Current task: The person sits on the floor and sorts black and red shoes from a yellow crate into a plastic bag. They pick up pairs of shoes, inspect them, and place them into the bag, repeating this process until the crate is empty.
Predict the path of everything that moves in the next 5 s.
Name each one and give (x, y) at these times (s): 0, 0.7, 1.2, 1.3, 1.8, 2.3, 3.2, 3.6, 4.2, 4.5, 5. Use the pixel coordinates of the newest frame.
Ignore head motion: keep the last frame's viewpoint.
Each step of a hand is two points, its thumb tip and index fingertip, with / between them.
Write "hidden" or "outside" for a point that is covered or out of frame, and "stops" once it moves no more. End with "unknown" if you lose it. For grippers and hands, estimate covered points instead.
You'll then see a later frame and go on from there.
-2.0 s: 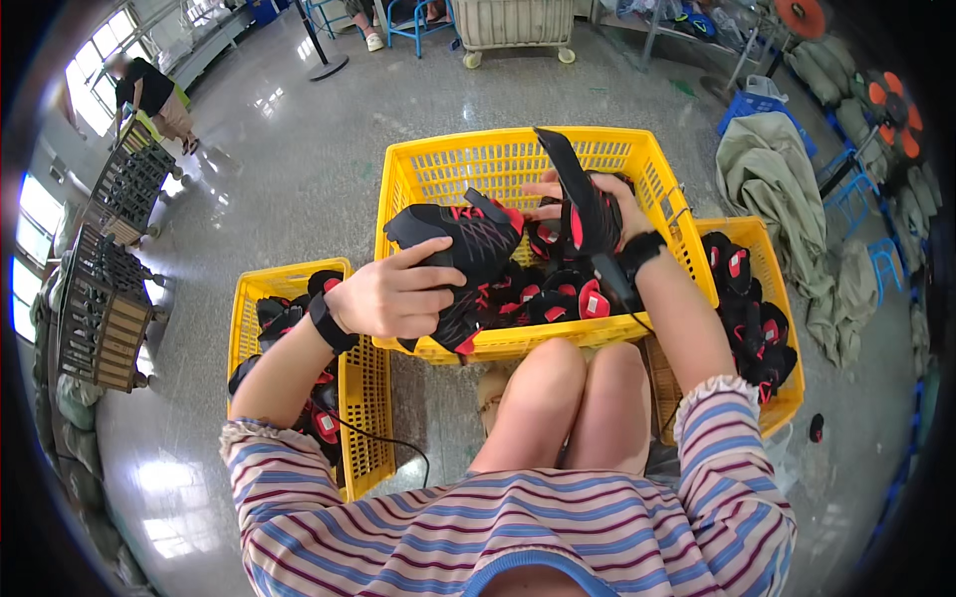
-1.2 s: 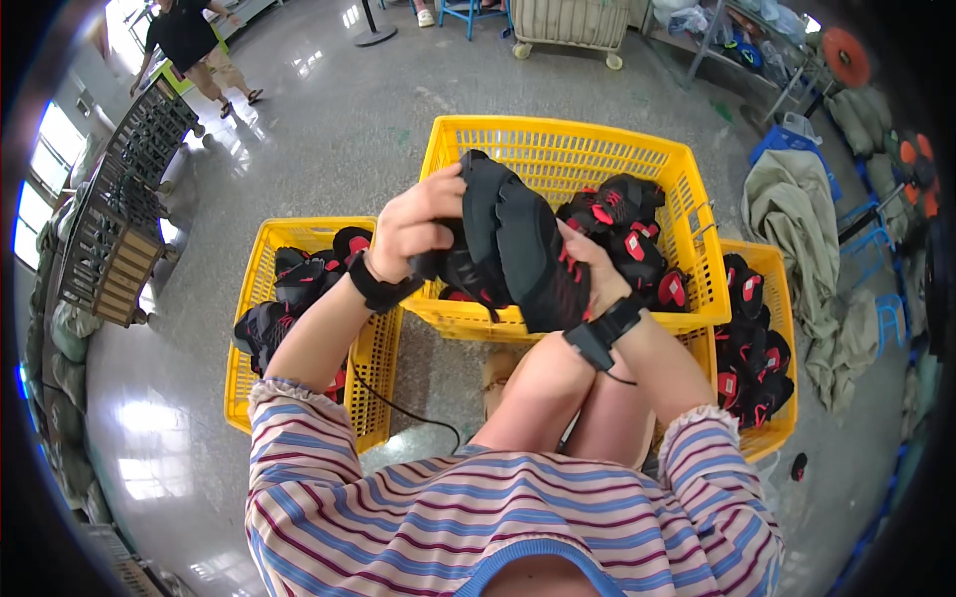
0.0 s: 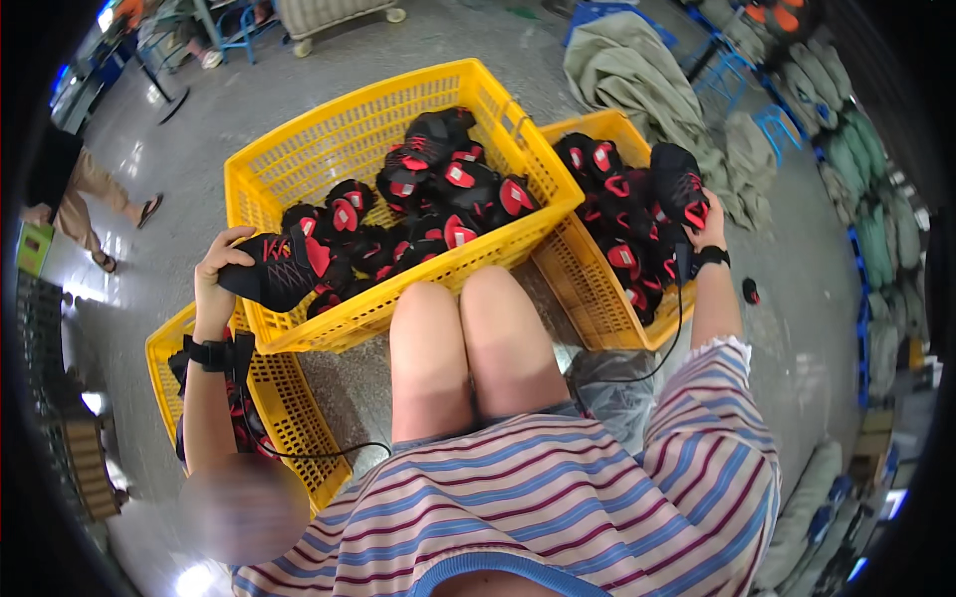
black and red shoe upper: (281, 269) (115, 418) (245, 486) (255, 481) hidden hidden hidden (242, 495) hidden hidden hidden
black and red shoe upper: hidden hidden hidden hidden hidden hidden (409, 94) (323, 175) (355, 177) (375, 185) (372, 209)
black and red shoe upper: hidden hidden hidden hidden hidden hidden (390, 158) (356, 159) (280, 166) (310, 158) (307, 162)
left hand: (251, 270)/(251, 268) (172, 359)/(163, 329) (291, 519)/(281, 509) (312, 514)/(301, 502) (302, 183)/(302, 169) (382, 226)/(383, 214) (398, 191)/(386, 164) (368, 211)/(361, 161) (301, 207)/(309, 179) (308, 183)/(352, 171) (343, 199)/(331, 173)
right hand: (705, 186)/(692, 183) (394, 204)/(380, 204) (509, 185)/(503, 186) (495, 185)/(488, 186) (525, 180)/(519, 151) (733, 212)/(743, 219) (431, 89)/(403, 76) (351, 203)/(330, 137) (392, 152)/(347, 142) (409, 163)/(362, 149) (380, 180)/(408, 148)

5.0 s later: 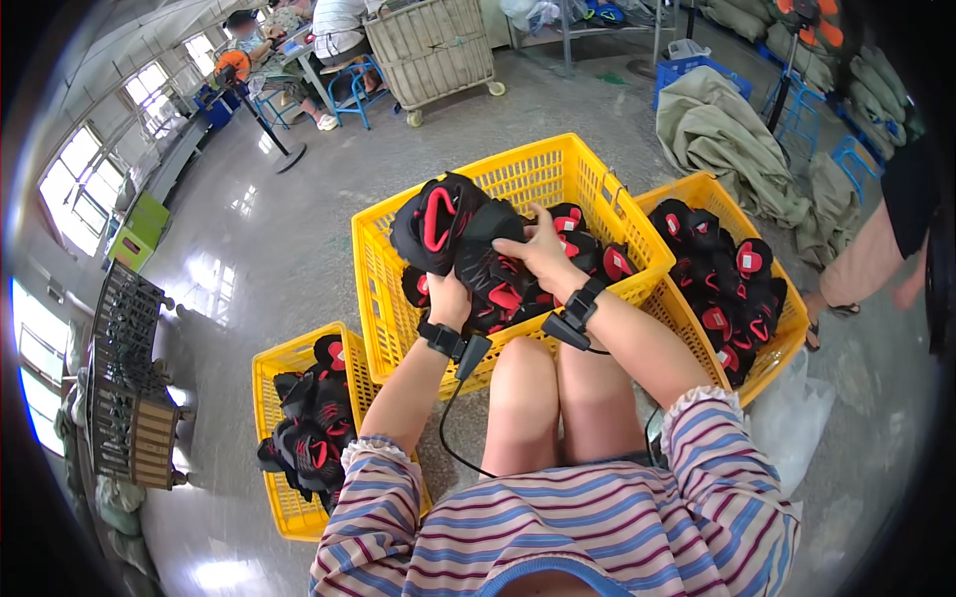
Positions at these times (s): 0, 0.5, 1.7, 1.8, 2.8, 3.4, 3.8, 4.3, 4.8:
black and red shoe upper: (491, 266) (464, 302) (635, 297) (640, 309) (689, 231) (665, 211) hidden hidden hidden
black and red shoe upper: (436, 221) (423, 235) (586, 191) (602, 204) hidden hidden hidden hidden hidden
black and red shoe upper: hidden hidden hidden hidden (522, 225) (520, 241) (482, 217) (480, 286) (412, 204)
black and red shoe upper: hidden hidden hidden hidden (619, 266) (600, 277) (551, 229) (493, 238) (458, 271)
left hand: (467, 255)/(456, 232) (447, 274)/(476, 246) (552, 200)/(557, 209) (574, 210)/(575, 216) (534, 288)/(537, 248) (510, 252)/(513, 250) (467, 249)/(481, 221) (490, 274)/(489, 238) (367, 224)/(394, 213)
right hand: (499, 241)/(522, 214) (471, 281)/(481, 251) (644, 286)/(643, 199) (646, 293)/(640, 211) (685, 254)/(682, 223) (607, 267)/(604, 268) (562, 193)/(550, 198) (528, 229)/(511, 208) (493, 286)/(490, 274)

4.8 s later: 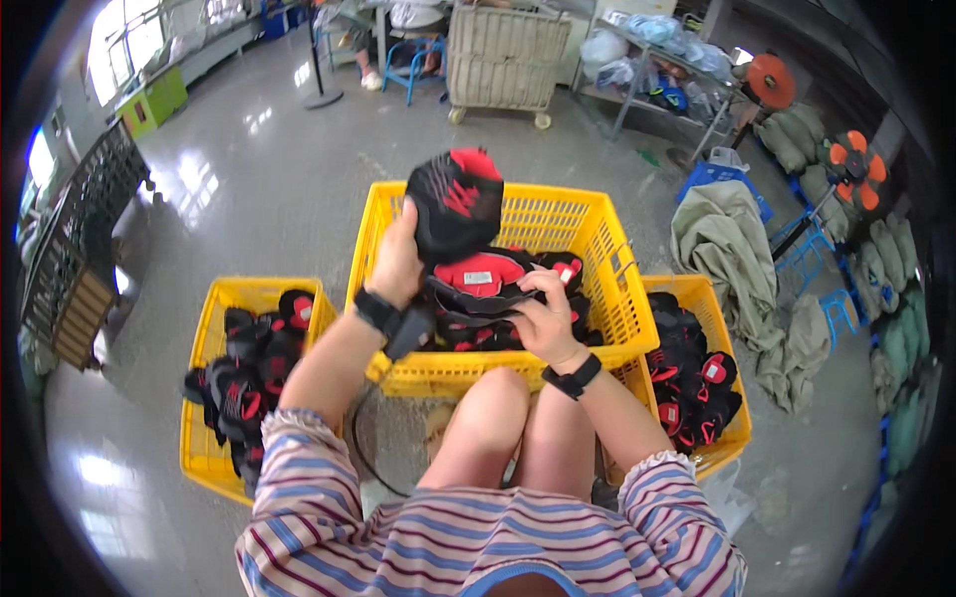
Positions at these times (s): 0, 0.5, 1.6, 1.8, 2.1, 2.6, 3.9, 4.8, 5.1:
black and red shoe upper: (456, 203) (403, 298) (266, 443) (254, 426) hidden hidden hidden hidden hidden
black and red shoe upper: (481, 287) (480, 306) hidden hidden hidden hidden hidden hidden hidden
black and red shoe upper: hidden hidden hidden (532, 339) (532, 339) (547, 356) (513, 292) (522, 238) (449, 226)
black and red shoe upper: hidden hidden hidden hidden (562, 308) (563, 319) (538, 292) (507, 296) (626, 280)
left hand: (408, 203)/(435, 204) (422, 239)/(415, 235) (270, 424)/(240, 422) (266, 401)/(246, 411) (325, 266)/(321, 255) (540, 353)/(548, 336) (505, 291)/(509, 276) (489, 251)/(491, 241) (409, 231)/(415, 215)
right hand: (510, 313)/(514, 302) (510, 284)/(484, 268) (632, 267)/(628, 264) (630, 283)/(626, 279) (629, 310)/(622, 294) (597, 315)/(572, 308) (513, 268)/(495, 246) (525, 294)/(540, 281) (639, 293)/(648, 278)

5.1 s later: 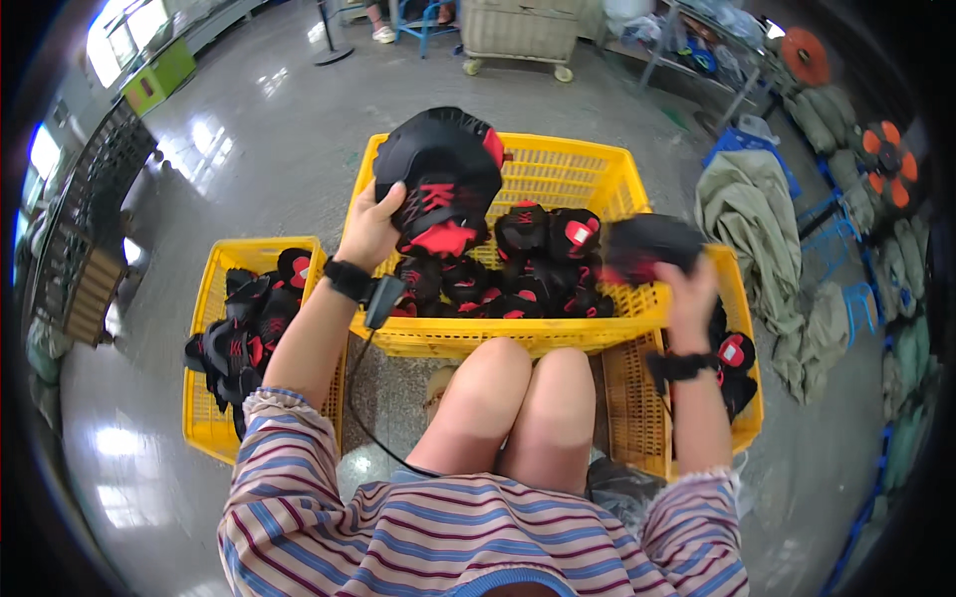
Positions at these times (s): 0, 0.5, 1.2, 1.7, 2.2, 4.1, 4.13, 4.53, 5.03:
black and red shoe upper: (438, 176) (191, 344) (210, 340) (249, 296) hidden hidden hidden hidden hidden
black and red shoe upper: (650, 249) (717, 384) hidden hidden hidden hidden hidden hidden hidden
black and red shoe upper: (413, 229) (413, 229) (413, 229) (403, 224) (395, 242) (357, 232) (363, 232) (379, 207) (381, 207)
black and red shoe upper: hidden hidden hidden hidden hidden (413, 163) (417, 164) (437, 162) (427, 161)
black and red shoe upper: hidden hidden hidden hidden (531, 263) (464, 238) (466, 239) (442, 291) (442, 280)
left hand: (401, 183)/(410, 165) (180, 347)/(176, 337) (208, 340)/(208, 346) (437, 244)/(431, 209) (428, 240)/(416, 232) (408, 213)/(427, 192) (408, 216)/(426, 194) (425, 209)/(433, 183) (413, 199)/(427, 180)
right hand: (664, 266)/(676, 249) (699, 408)/(713, 402) (761, 340)/(768, 327) (549, 259)/(542, 242) (530, 283)/(523, 272) (522, 208)/(497, 208) (524, 212)/(497, 211) (446, 259)/(472, 240) (457, 277)/(454, 207)

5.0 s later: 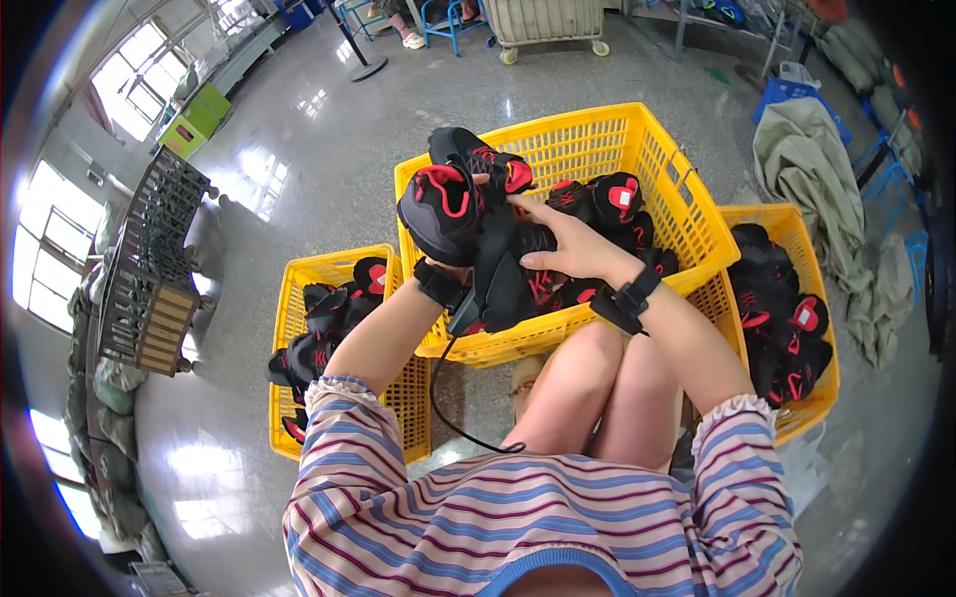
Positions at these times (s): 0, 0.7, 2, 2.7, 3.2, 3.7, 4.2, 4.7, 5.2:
black and red shoe upper: (442, 210) (534, 163) (440, 345) (436, 413) (564, 297) (774, 378) (774, 368) stops
black and red shoe upper: (478, 161) (577, 173) (448, 216) hidden hidden hidden hidden hidden hidden
black and red shoe upper: (511, 272) (611, 224) (589, 252) (400, 263) hidden hidden hidden hidden hidden
left hand: (472, 199)/(482, 179) (562, 198)/(564, 183) (416, 333)/(433, 309) (398, 421)/(405, 386) (533, 274)/(540, 239) (541, 242)/(547, 213) (572, 220)/(543, 218) (537, 265)/(550, 240) (542, 252)/(567, 232)
right hand: (525, 267)/(512, 200) (636, 213)/(624, 208) (616, 215)/(568, 207) (415, 231)/(399, 233) (585, 257)/(574, 236) (785, 387)/(796, 375) (669, 200)/(664, 191) (609, 208)/(602, 206) (648, 209)/(628, 203)

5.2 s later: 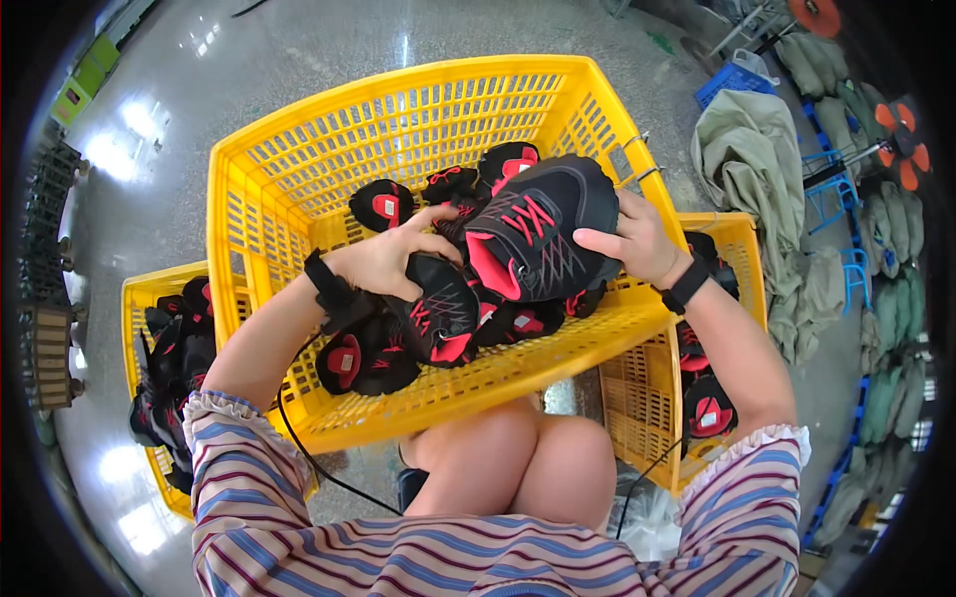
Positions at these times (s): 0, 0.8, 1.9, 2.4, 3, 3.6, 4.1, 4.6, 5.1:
black and red shoe upper: (441, 307) (290, 371) (239, 393) (474, 432) (424, 471) outside (483, 549) (129, 416) (148, 466)
black and red shoe upper: (545, 228) (425, 366) (681, 290) (724, 342) (694, 423) (553, 552) (698, 324) (739, 357) hidden
left hand: (416, 292)/(458, 259) (314, 395)/(306, 388) (203, 395)/(178, 329) (421, 419)/(479, 369) (368, 525)/(366, 531) outside (535, 514)/(558, 440) (99, 404)/(101, 400) (125, 480)/(127, 484)
right hand: (597, 240)/(571, 236) (461, 361)/(444, 297) (755, 313)/(714, 282) (820, 414)/(814, 327) (799, 453)/(791, 396) (627, 574)/(626, 556) (663, 470)/(685, 447) (757, 380)/(762, 368) (776, 355)/(780, 337)

